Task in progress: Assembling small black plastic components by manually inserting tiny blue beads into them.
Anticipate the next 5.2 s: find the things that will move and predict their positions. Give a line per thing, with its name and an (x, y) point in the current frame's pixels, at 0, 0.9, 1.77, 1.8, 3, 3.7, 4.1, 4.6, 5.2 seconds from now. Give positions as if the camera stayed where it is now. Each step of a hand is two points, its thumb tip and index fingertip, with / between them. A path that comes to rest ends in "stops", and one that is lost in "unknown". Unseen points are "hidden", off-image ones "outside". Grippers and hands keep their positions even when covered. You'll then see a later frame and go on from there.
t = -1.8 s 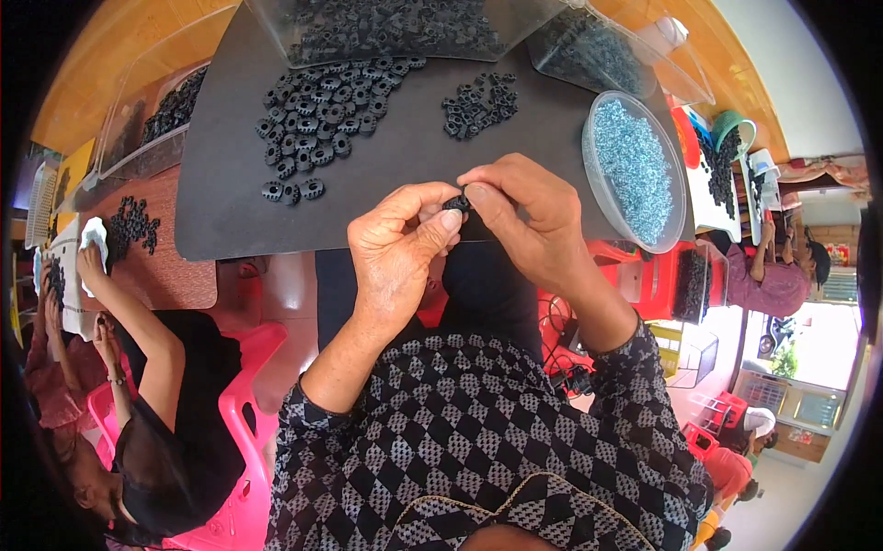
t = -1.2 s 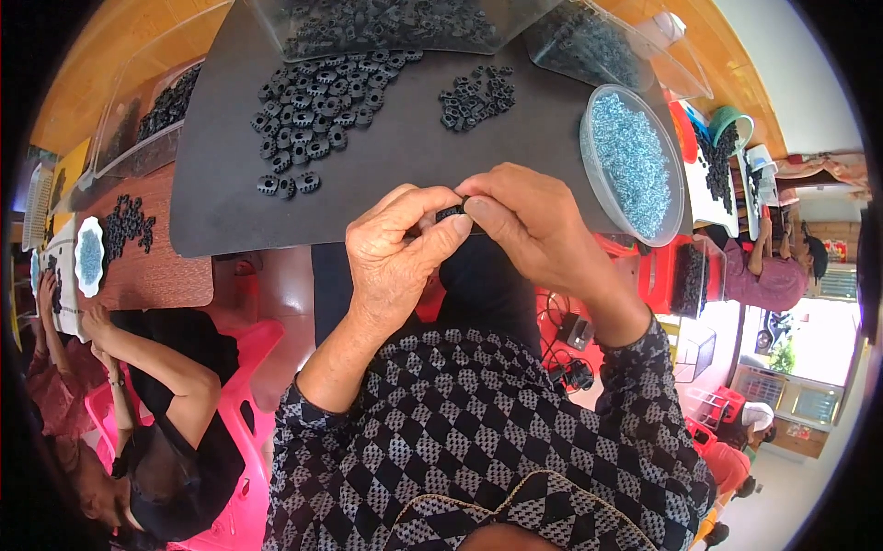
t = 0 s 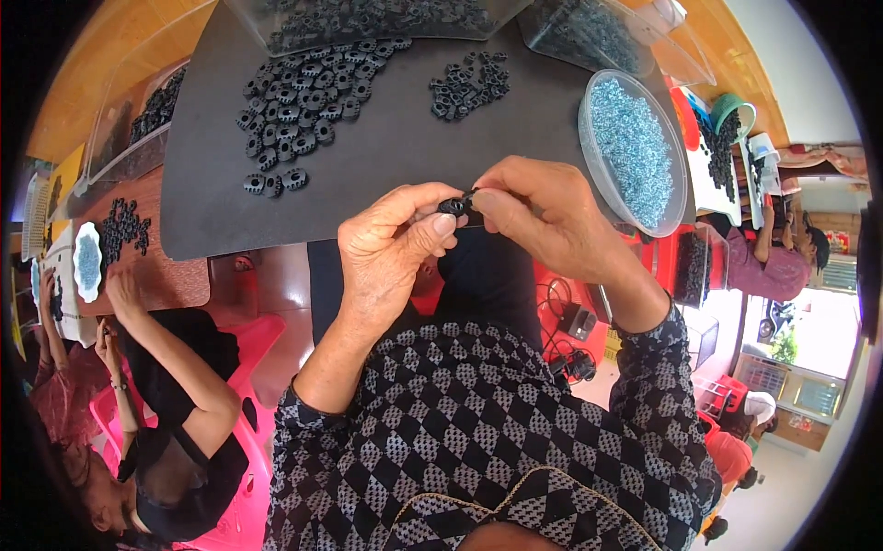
black oval plastic component: (454, 207) (459, 209) (453, 215) (453, 215) (448, 227) (454, 222) (460, 218) (463, 206) (489, 209)
left hand: (453, 217)/(456, 194) (460, 219)/(463, 196) (457, 224)/(458, 202) (457, 224)/(458, 202) (455, 233)/(450, 212) (454, 233)/(453, 212) (462, 233)/(463, 209) (464, 218)/(467, 200) (455, 217)/(448, 202)
right hand: (486, 203)/(486, 202) (489, 201)/(498, 204) (475, 220)/(486, 214) (475, 220)/(485, 214) (473, 241)/(484, 234) (474, 252)/(482, 232) (478, 239)/(483, 217) (470, 233)/(473, 192) (493, 219)/(498, 189)

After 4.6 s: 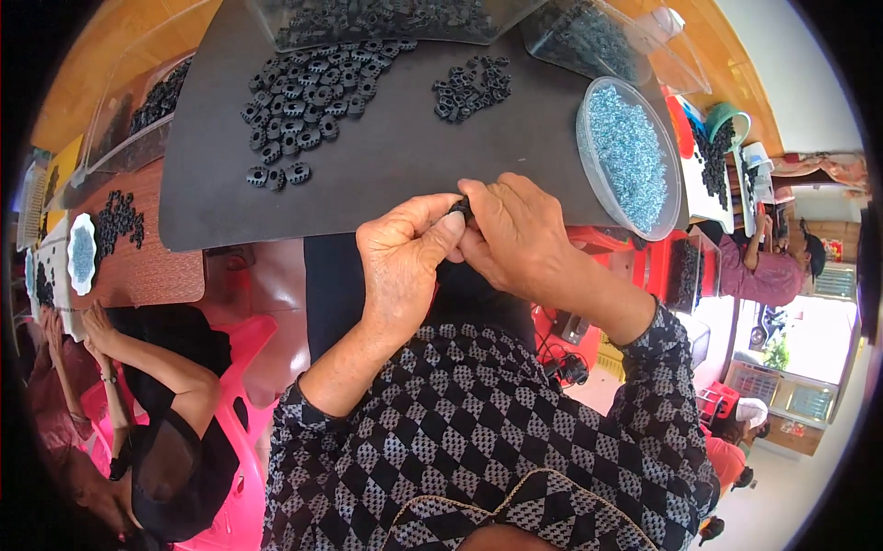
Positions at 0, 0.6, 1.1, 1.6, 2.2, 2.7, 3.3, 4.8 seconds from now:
black oval plastic component: (461, 208) (486, 211) (646, 20) hidden hidden hidden hidden hidden
black oval plastic component: hidden hidden hidden hidden (378, 131) (404, 145) (438, 164) (473, 199)
left hand: (461, 220)/(465, 202) (454, 218)/(447, 203) (286, 188)/(249, 144) (376, 144)/(356, 98) (385, 161)/(397, 130) (404, 180)/(415, 153) (437, 170)/(441, 153) (469, 204)/(476, 188)
right hand: (466, 235)/(471, 194) (490, 222)/(496, 192) (634, 22)/(647, 31) outside/(631, 12) (499, 125)/(501, 109) (473, 132)/(471, 120) (510, 163)/(512, 153) (513, 206)/(516, 206)

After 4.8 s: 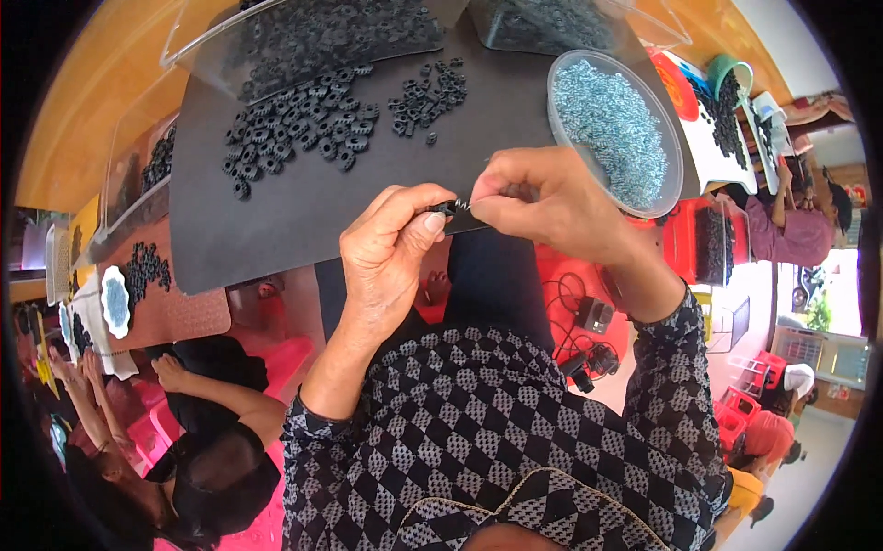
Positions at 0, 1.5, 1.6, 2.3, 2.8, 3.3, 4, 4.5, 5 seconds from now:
black oval plastic component: (444, 208) (421, 205) (419, 205) (424, 207) (421, 218) (437, 222) (443, 217) (450, 215) (437, 229)
small black plastic insert: (430, 139) (428, 142) (425, 139) (433, 181) (441, 223) (452, 217) (452, 209) (451, 216) (450, 223)
left hand: (441, 213)/(445, 197) (421, 209)/(421, 193) (418, 210)/(419, 194) (420, 214)/(421, 195) (424, 227)/(424, 205) (440, 235)/(440, 208) (444, 226)/(444, 206) (450, 223)/(450, 203) (441, 241)/(436, 220)
right hand: (482, 208)/(488, 208) (444, 144)/(442, 129) (437, 144)/(438, 130) (447, 212)/(446, 199) (452, 222)/(454, 208) (458, 219)/(454, 204) (470, 216)/(462, 199) (474, 208)/(470, 196) (466, 226)/(459, 205)

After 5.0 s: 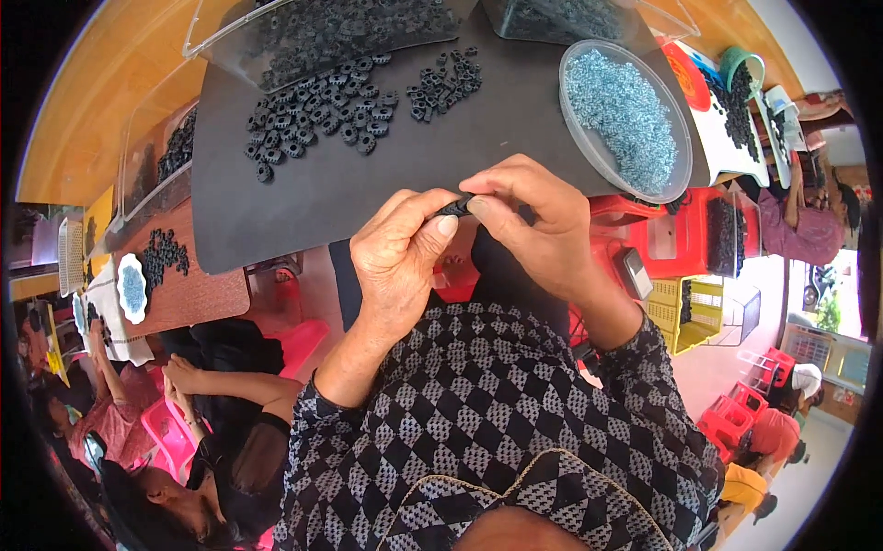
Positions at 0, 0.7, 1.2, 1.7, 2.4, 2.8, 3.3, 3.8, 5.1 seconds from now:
black oval plastic component: (454, 208) (469, 237) (466, 230) (458, 221) (456, 216) (452, 222) (454, 228) (454, 229) (438, 224)
left hand: (457, 220)/(452, 200) (473, 242)/(469, 225) (469, 239)/(466, 221) (463, 229)/(464, 211) (456, 223)/(460, 204) (453, 230)/(457, 212) (458, 234)/(453, 218) (460, 234)/(457, 215) (438, 227)/(429, 212)
right hand: (481, 205)/(474, 186) (493, 244)/(506, 233) (483, 244)/(496, 234) (479, 231)/(489, 223) (479, 224)/(491, 223) (477, 233)/(477, 222) (475, 250)/(484, 232) (474, 250)/(491, 238) (463, 252)/(465, 226)

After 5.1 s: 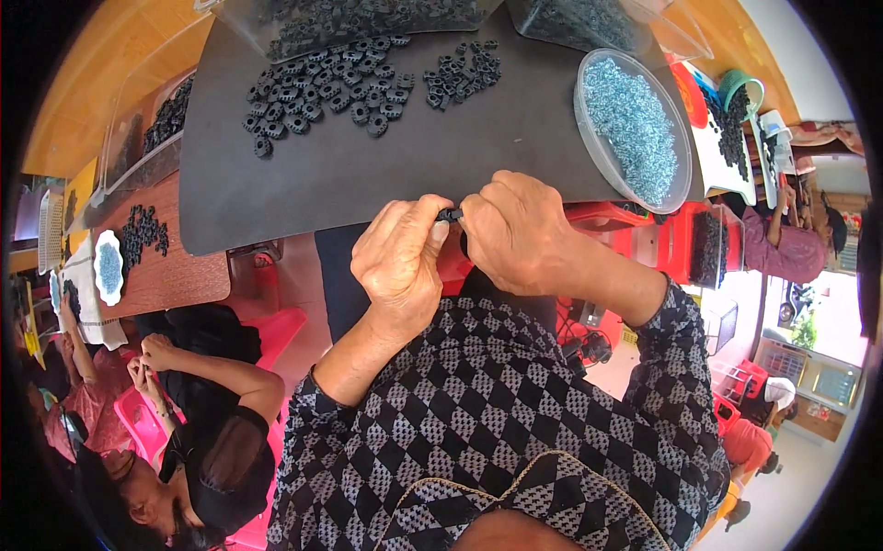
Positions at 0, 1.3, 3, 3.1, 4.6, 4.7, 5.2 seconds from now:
black oval plastic component: (448, 215) (450, 201) (444, 193) (444, 193) (441, 198) stops
left hand: (448, 218)/(442, 202) (453, 207)/(449, 189) (444, 202)/(445, 181) (444, 203)/(445, 181) (442, 206)/(440, 188) stops
right hand: (471, 246)/(477, 220) (469, 217)/(472, 203) (475, 189)/(464, 164) (474, 189)/(463, 164) (462, 184)/(458, 192) stops

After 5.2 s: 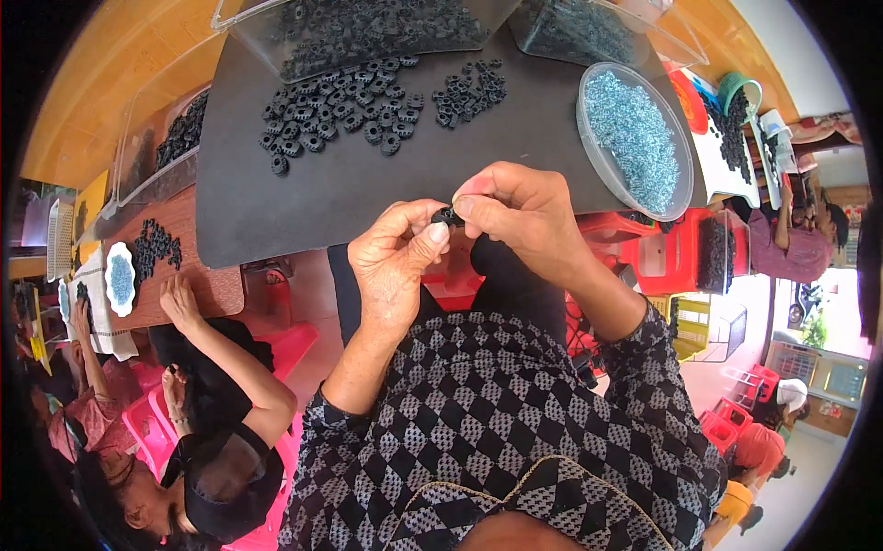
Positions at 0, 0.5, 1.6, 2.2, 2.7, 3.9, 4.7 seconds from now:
black oval plastic component: (446, 216) (444, 217) (437, 222) (440, 229) (445, 223) (422, 222) (422, 219)
left hand: (444, 225)/(442, 207) (447, 228)/(445, 211) (443, 231)/(435, 214) (447, 235)/(439, 219) (443, 236)/(440, 219) (425, 227)/(419, 212) (422, 224)/(423, 205)
right hand: (462, 204)/(459, 206) (463, 207)/(462, 210) (463, 215)/(454, 196) (461, 235)/(469, 224) (463, 235)/(465, 226) (443, 238)/(451, 228) (455, 219)/(459, 227)

